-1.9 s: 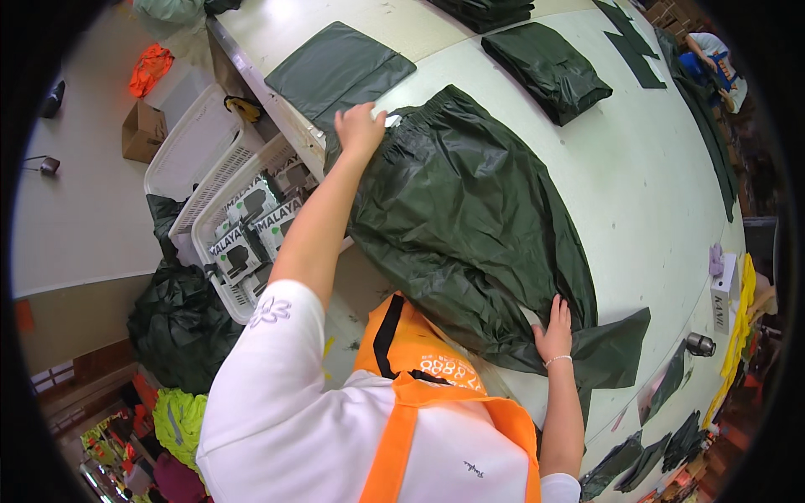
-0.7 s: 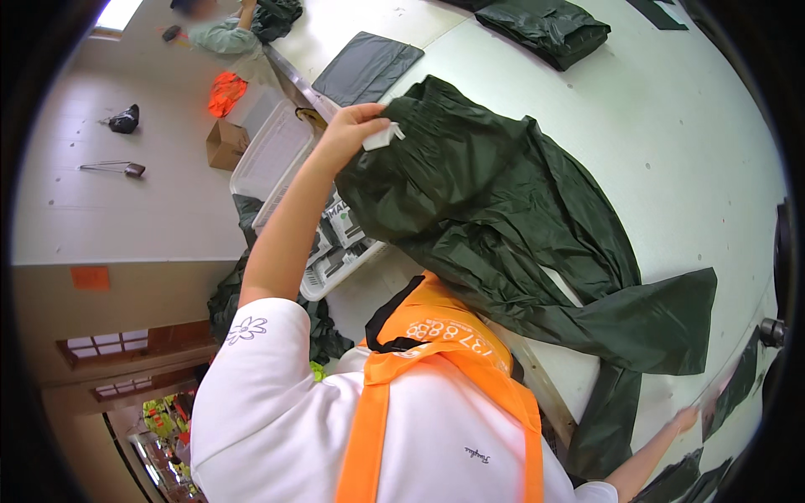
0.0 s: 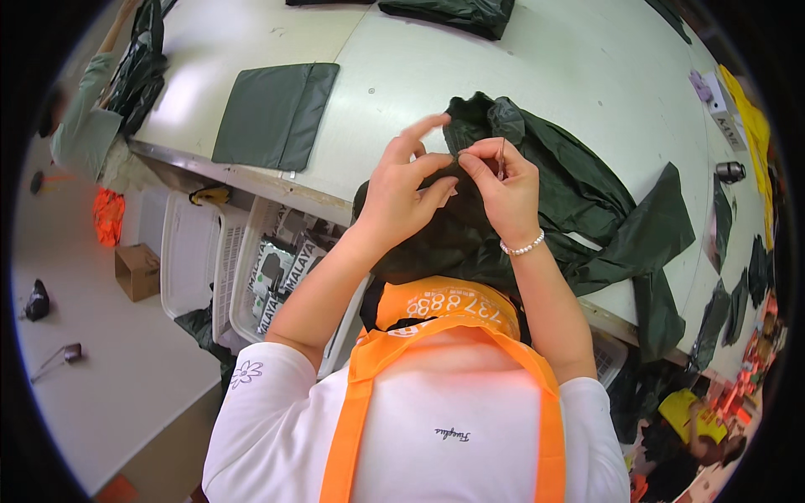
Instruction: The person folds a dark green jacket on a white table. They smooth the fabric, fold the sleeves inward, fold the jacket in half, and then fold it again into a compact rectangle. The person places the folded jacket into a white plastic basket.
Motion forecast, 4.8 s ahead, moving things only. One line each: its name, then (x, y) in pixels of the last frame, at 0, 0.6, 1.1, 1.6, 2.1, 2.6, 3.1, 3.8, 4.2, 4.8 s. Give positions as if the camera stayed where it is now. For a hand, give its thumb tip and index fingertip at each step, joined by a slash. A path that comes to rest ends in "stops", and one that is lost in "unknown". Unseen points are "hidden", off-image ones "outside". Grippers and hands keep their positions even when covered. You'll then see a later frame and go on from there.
dark green rain pants: (553, 207) (558, 197) (566, 197) (574, 203) (574, 204) (574, 207) (576, 210) (569, 213) stops
small thread snips: (501, 162) (489, 150) (505, 149) (473, 154) (476, 155) (468, 156) (497, 171) (489, 170) (494, 163) (470, 155)
left hand: (444, 174)/(448, 157) (450, 157)/(451, 152) (449, 154)/(452, 144) (456, 163)/(457, 150) (456, 168)/(456, 154) (457, 175)/(461, 163) (458, 174)/(459, 160) (449, 161)/(450, 149) (443, 150)/(446, 136) (448, 159)/(453, 143)
right hand: (463, 157)/(466, 160) (465, 149)/(471, 139) (517, 154)/(510, 158) (486, 171)/(497, 165) (487, 174)/(498, 168) (480, 171)/(490, 163) (474, 165)/(483, 160) (467, 161)/(480, 143) (495, 167)/(506, 156) (479, 162)/(489, 157)

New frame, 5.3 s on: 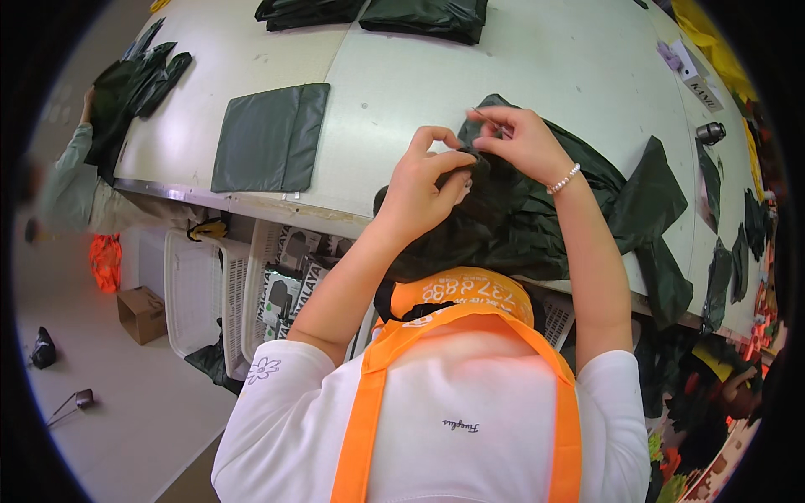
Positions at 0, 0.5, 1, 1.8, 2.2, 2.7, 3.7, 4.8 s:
dark green rain pants: (535, 220) (525, 220) (543, 193) (525, 216) (559, 196) (518, 227) (562, 199) (488, 201)
small thread snips: (498, 132) (469, 151) (453, 196) (494, 122) (507, 132) (469, 152) (467, 146) (691, 272)
left hand: (462, 178)/(466, 163) (446, 177)/(450, 170) (425, 150)/(426, 144) (446, 171)/(450, 164) (448, 163)/(452, 159) (447, 163)/(445, 164) (448, 159)/(447, 153) (451, 210)/(433, 183)
right hand: (482, 134)/(479, 116) (483, 149)/(462, 138) (447, 192)/(430, 164) (460, 137)/(457, 131) (476, 122)/(480, 119) (476, 155)/(484, 154) (470, 151)/(487, 142) (685, 268)/(687, 265)

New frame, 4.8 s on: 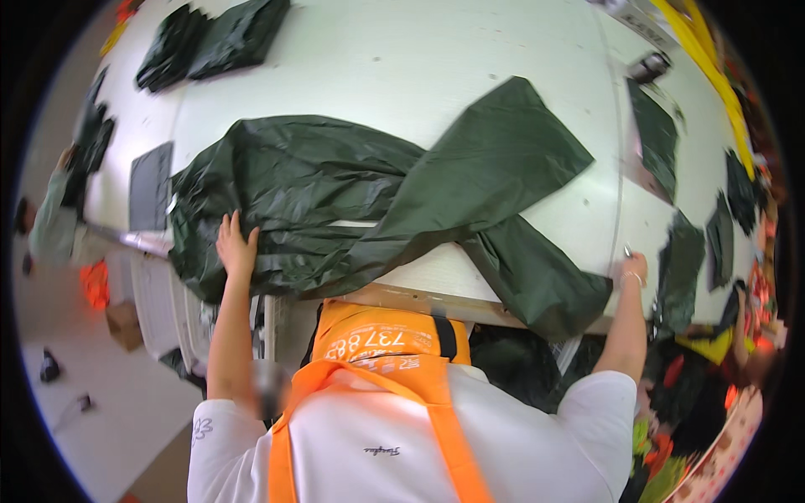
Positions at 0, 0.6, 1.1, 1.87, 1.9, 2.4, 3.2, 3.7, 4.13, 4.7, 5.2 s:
dark green rain pants: (352, 201) (338, 213) (322, 182) (372, 218) (371, 218) (342, 192) (314, 214) (303, 210) (314, 198) (380, 200) (364, 212)
left hand: (250, 238)/(228, 220) (194, 219)/(192, 222) (186, 159)/(170, 150) (246, 226)/(236, 191) (245, 227)/(237, 193) (254, 227)/(229, 198) (156, 198)/(149, 201) (169, 294)/(181, 301) (183, 281)/(192, 272) (152, 279)/(158, 269) (128, 263)/(135, 251)
right hand: (621, 247)/(626, 242) (552, 106)/(558, 101) (569, 379)/(571, 368) (674, 241)/(664, 233) (654, 243)/(650, 236) (638, 165)/(647, 171) (516, 191)/(526, 164) (533, 354)/(555, 325) (546, 320)/(545, 318) (599, 265)/(605, 265) (684, 294)/(679, 289)

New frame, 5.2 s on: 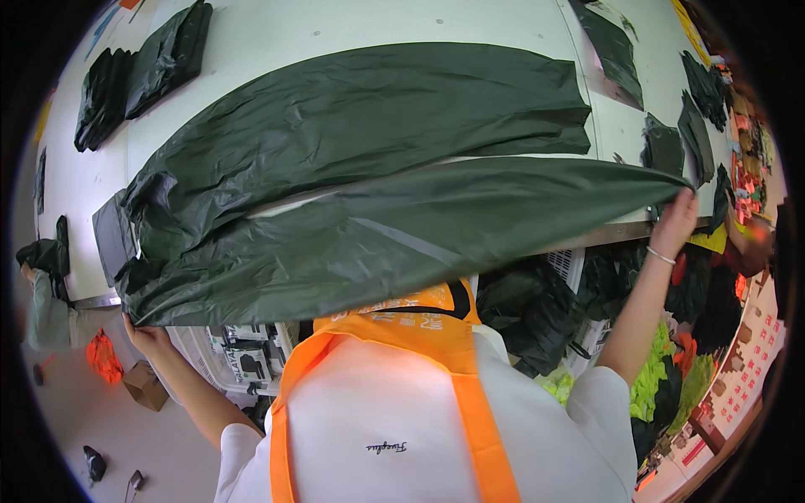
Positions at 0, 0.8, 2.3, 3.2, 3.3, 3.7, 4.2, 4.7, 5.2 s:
dark green rain pants: (340, 182) (376, 118) (364, 125) (318, 162) (318, 162) (305, 181) (281, 183) (302, 162) (330, 154)
left hand: (129, 311)/(132, 297) (227, 199)/(198, 181) (212, 214)/(207, 199) (190, 274)/(156, 274) (145, 262)/(129, 275) (144, 216)/(148, 217) (104, 244)/(148, 227) (142, 195)/(140, 194) (284, 190)/(270, 150)
right hand: (670, 185)/(664, 181) (577, 92)/(584, 93) (644, 85)/(636, 85) (568, 121)/(586, 107) (504, 84)/(514, 65) (297, 109)/(308, 99) (293, 102)/(299, 82) (273, 191)/(264, 168) (266, 87)/(281, 83)

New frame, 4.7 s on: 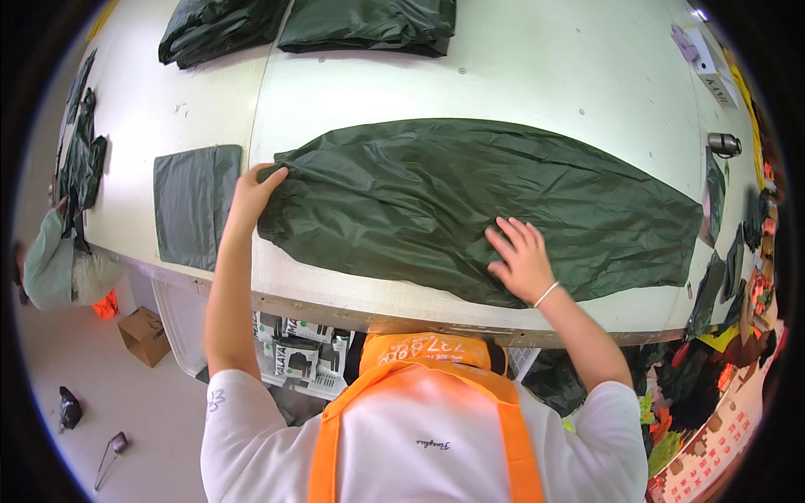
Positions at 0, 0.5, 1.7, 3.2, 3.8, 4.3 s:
dark green rain pants: (484, 207) (509, 208) (576, 223) (514, 226) (471, 222) (469, 222)
left hand: (279, 169)/(268, 163) (522, 267)/(529, 224) (499, 252)/(501, 213) (364, 202)/(349, 199) (339, 248)/(322, 204) (275, 183)/(253, 191)
right hand: (499, 255)/(498, 227) (507, 126)/(516, 129) (659, 300)/(663, 280) (674, 251)/(680, 243) (474, 238)/(466, 203) (470, 237)/(461, 201)

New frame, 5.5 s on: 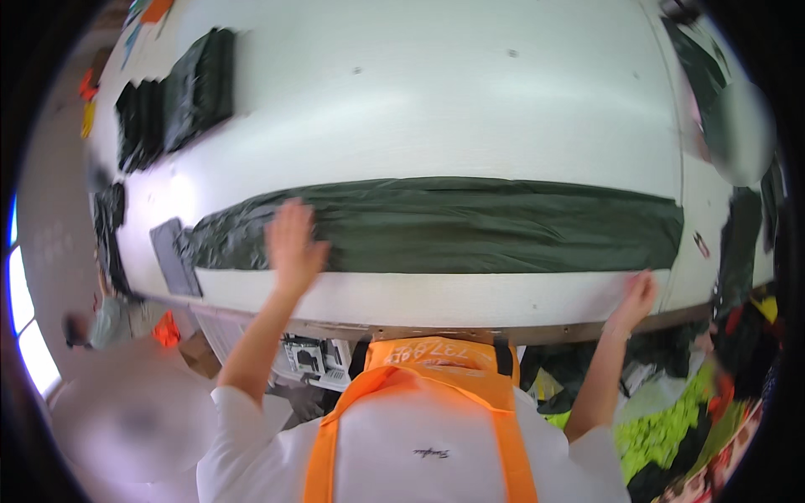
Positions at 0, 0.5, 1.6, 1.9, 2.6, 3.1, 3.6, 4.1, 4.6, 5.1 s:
dark green rain pants: (447, 226) (388, 205) (311, 235) (319, 237) (290, 223) (281, 229) (298, 215) (312, 223) (374, 220) (404, 205)
folded dark green jacket: (199, 88) (199, 88) (199, 88) (199, 88) (199, 88) (199, 88) (199, 88) (199, 88) (195, 95) (244, 129)
left hand: (322, 247)/(309, 210) (461, 224)/(441, 176) (229, 248)/(238, 247) (229, 256)/(199, 244) (293, 217)/(272, 190) (288, 248)/(323, 232) (305, 259)/(327, 258) (264, 199)/(284, 190) (225, 123)/(179, 104) (264, 195)/(251, 157)
right hand: (637, 268)/(638, 267) (692, 207)/(697, 201) (438, 240)/(444, 219) (432, 287)/(428, 270) (415, 224)/(426, 211) (268, 152)/(284, 179) (293, 181)/(325, 163) (300, 170)/(328, 174) (358, 167)/(387, 171) (410, 143)/(418, 164)

